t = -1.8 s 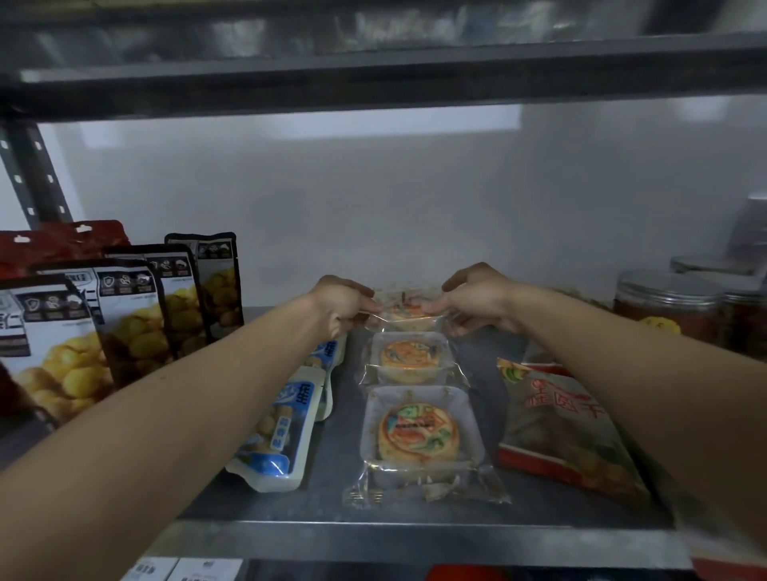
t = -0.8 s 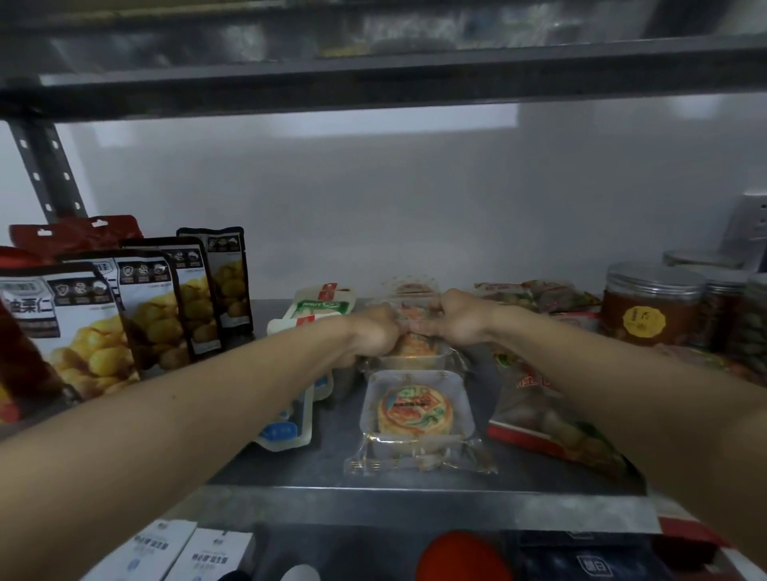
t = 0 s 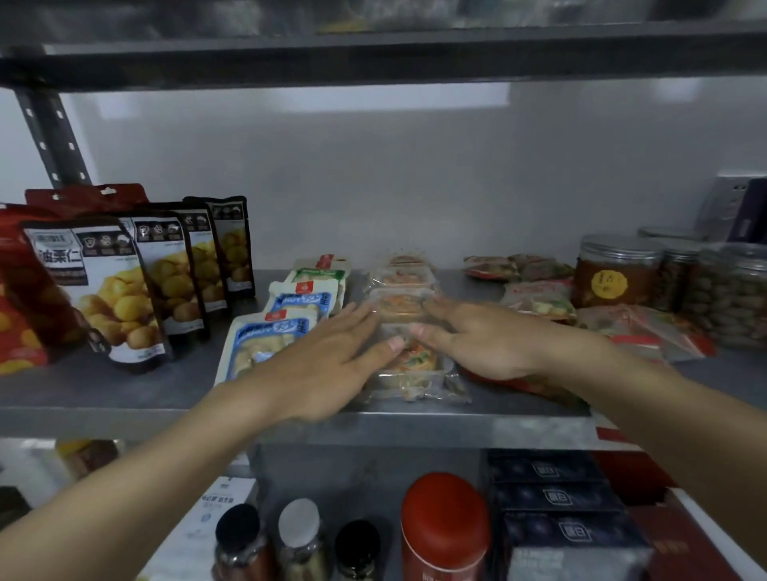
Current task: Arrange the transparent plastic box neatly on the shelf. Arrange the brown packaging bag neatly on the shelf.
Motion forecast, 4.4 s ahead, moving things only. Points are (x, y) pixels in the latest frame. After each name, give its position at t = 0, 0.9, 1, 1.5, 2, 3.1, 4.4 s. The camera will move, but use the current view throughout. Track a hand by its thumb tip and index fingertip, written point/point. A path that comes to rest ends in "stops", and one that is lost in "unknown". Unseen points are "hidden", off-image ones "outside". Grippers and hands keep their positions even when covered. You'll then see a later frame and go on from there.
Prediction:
left hand: (405, 340)/(393, 298) (430, 379)/(399, 318) (426, 331)/(403, 286) (375, 213)/(370, 234) (378, 215)/(377, 254) (386, 215)/(380, 247) (554, 348)/(529, 294)
right hand: (408, 323)/(415, 297) (403, 337)/(415, 304) (404, 314)/(416, 297) (416, 234)/(430, 241) (402, 254)/(414, 263) (403, 267)/(404, 278) (566, 317)/(568, 281)

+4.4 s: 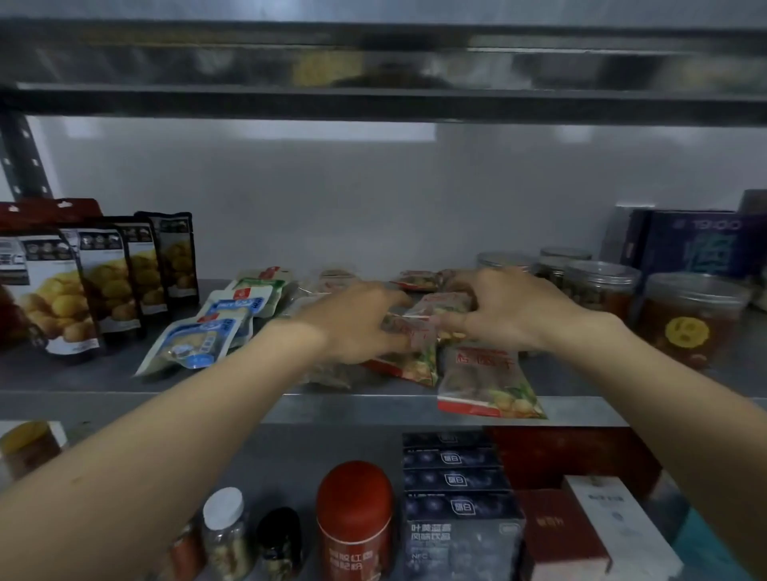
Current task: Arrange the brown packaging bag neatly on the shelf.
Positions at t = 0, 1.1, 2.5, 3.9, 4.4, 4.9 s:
brown dried longan bag: (405, 357) (416, 358) (414, 292) (437, 374) (456, 367) (448, 368)
brown dried longan bag: (485, 377) (477, 362) (478, 369) (488, 373) (502, 368) (493, 371)
left hand: (419, 341)/(413, 299) (423, 379)/(427, 330) (426, 301)/(397, 252) (457, 352)/(449, 323) (474, 348)/(460, 322) (467, 347)/(457, 321)
right hand: (421, 315)/(443, 288) (447, 356)/(457, 322) (424, 322)/(457, 269) (466, 346)/(450, 331) (478, 344)/(463, 341) (470, 346)/(462, 351)

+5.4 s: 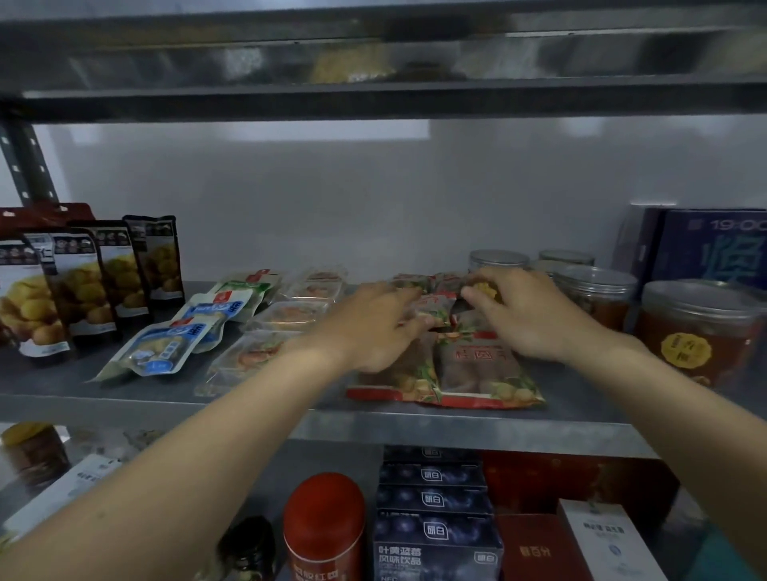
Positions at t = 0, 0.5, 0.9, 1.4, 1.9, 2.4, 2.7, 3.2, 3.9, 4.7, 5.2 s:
brown dried longan bag: (429, 309) (429, 312) (419, 312) (423, 311) (414, 310) (410, 308) (401, 309) (405, 308) (412, 308) stops
brown dried longan bag: (476, 321) (474, 316) (467, 320) (476, 326) (481, 336) (483, 331) (485, 328) (487, 323) (467, 267) (447, 286) (469, 297)
transparent jar with brown and yellow label: (497, 270) (497, 270) (497, 270) (497, 270) (497, 270) (497, 270) (497, 270) (497, 270) (497, 270) (516, 276) (549, 273)
left hand: (433, 313)/(420, 286) (430, 314)/(441, 301) (418, 318)/(426, 303) (426, 308)/(435, 292) (418, 315)/(396, 300) (419, 307)/(409, 290) (421, 316)/(415, 299) (470, 326)/(470, 307) (471, 267)/(464, 246) (455, 273)/(440, 266) (479, 287)/(461, 277)
right hand: (462, 286)/(459, 285) (465, 320)/(463, 314) (454, 319)/(452, 310) (479, 333)/(472, 308) (435, 312)/(432, 293) (414, 321)/(415, 313) (412, 315)/(411, 306) (487, 327)/(514, 324) (490, 239)/(485, 220) (513, 324)/(485, 295) (503, 302)/(505, 265)

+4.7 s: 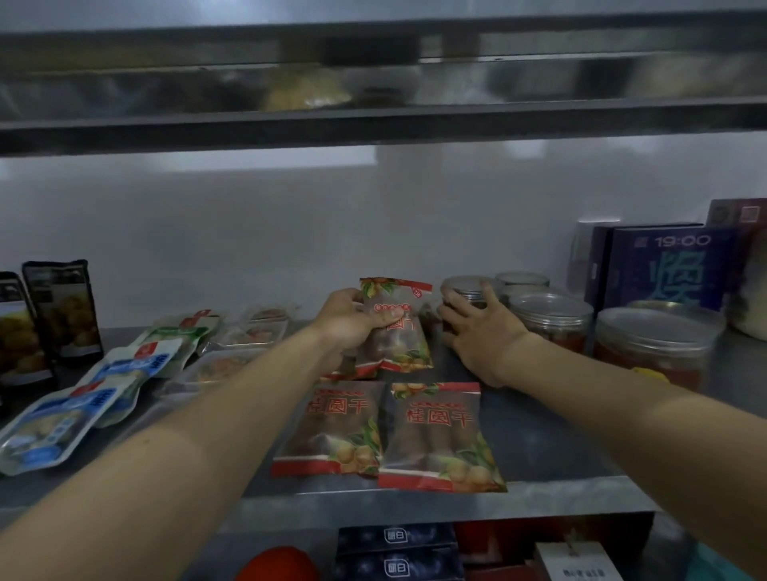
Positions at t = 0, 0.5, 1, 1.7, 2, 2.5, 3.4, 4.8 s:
brown dried longan bag: (394, 326) (417, 335) (425, 353) (422, 356) stops
transparent jar with brown and yellow label: (470, 305) (502, 303) (502, 309) stops
left hand: (402, 310)/(387, 303) (430, 324)/(412, 312) (439, 334)/(410, 318) (399, 380)/(377, 339) (404, 380)/(379, 342) (407, 381)/(381, 341) (369, 330)/(362, 312) (373, 327)/(375, 318)
right hand: (471, 357)/(440, 327) (456, 337)/(457, 296) (428, 352)/(426, 321) (392, 384)/(406, 338) (387, 386)/(410, 355) (391, 383)/(408, 347) (397, 312)/(409, 296) (395, 318)/(414, 303)

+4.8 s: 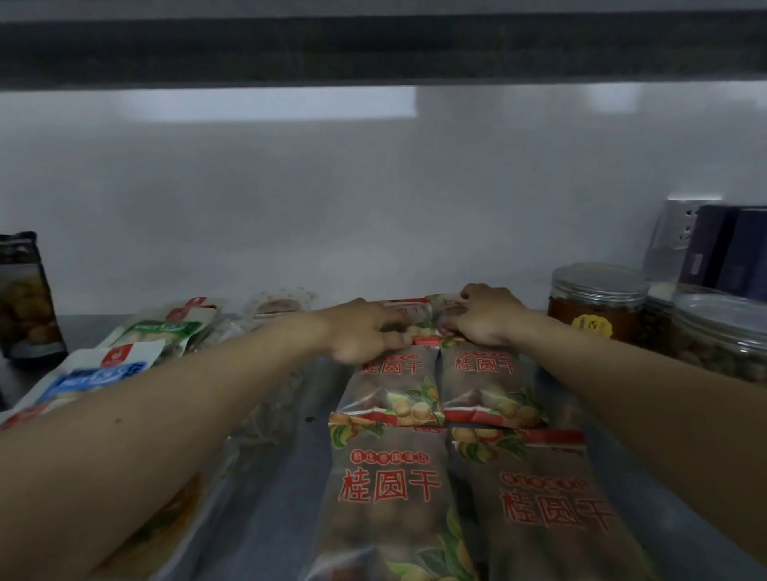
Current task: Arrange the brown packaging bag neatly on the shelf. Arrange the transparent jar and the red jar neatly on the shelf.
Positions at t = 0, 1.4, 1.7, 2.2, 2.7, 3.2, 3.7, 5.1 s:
brown dried longan bag: (449, 314) (425, 243) (443, 246) (459, 280) (452, 317) (457, 312) (464, 321) (464, 321)
brown dried longan bag: (405, 316) (419, 333) (419, 333) (419, 333) (418, 312) (418, 314) (404, 318) hidden
left hand: (415, 333)/(414, 318) (438, 260)/(416, 251) (443, 249)/(437, 262) (468, 264)/(461, 251) (439, 327)/(424, 304) (440, 335)/(419, 311) (443, 353)/(422, 324) (646, 308)/(603, 255)
right hand: (438, 318)/(459, 298) (449, 242)/(464, 229) (450, 239)/(466, 238) (460, 260)/(472, 262) (469, 298)/(479, 306) (428, 318)/(441, 308) (427, 347)/(447, 321) (703, 291)/(687, 239)

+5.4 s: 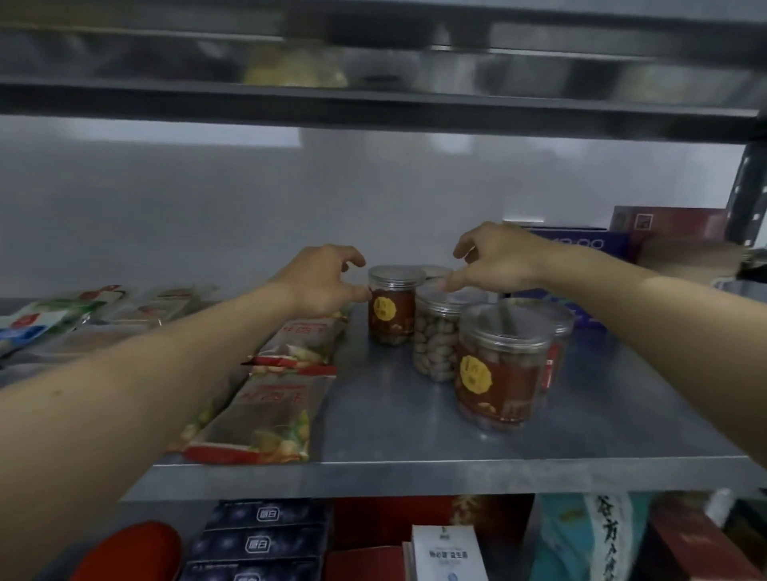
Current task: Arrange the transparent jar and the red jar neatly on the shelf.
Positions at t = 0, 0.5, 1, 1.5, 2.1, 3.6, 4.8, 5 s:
transparent jar with brown and yellow label: (394, 304) (395, 305) (394, 302) (397, 299) (386, 272) stops
transparent jar of nuts: (447, 332) (443, 330) (442, 331) (444, 331) (399, 321) (387, 322) (406, 329) (406, 329)
left hand: (375, 289)/(366, 256) (402, 292)/(396, 255) (407, 291)/(396, 264) (410, 287)/(397, 260) (407, 321)/(396, 262) (381, 336)/(373, 286) (449, 385)/(425, 307) (503, 428)/(470, 343)
right hand: (432, 281)/(453, 248) (420, 317)/(437, 277) (420, 315)/(435, 280) (419, 315)/(439, 286) (359, 283)/(409, 266) (383, 315)/(393, 270) (506, 381)/(518, 283) (537, 397)/(548, 311)

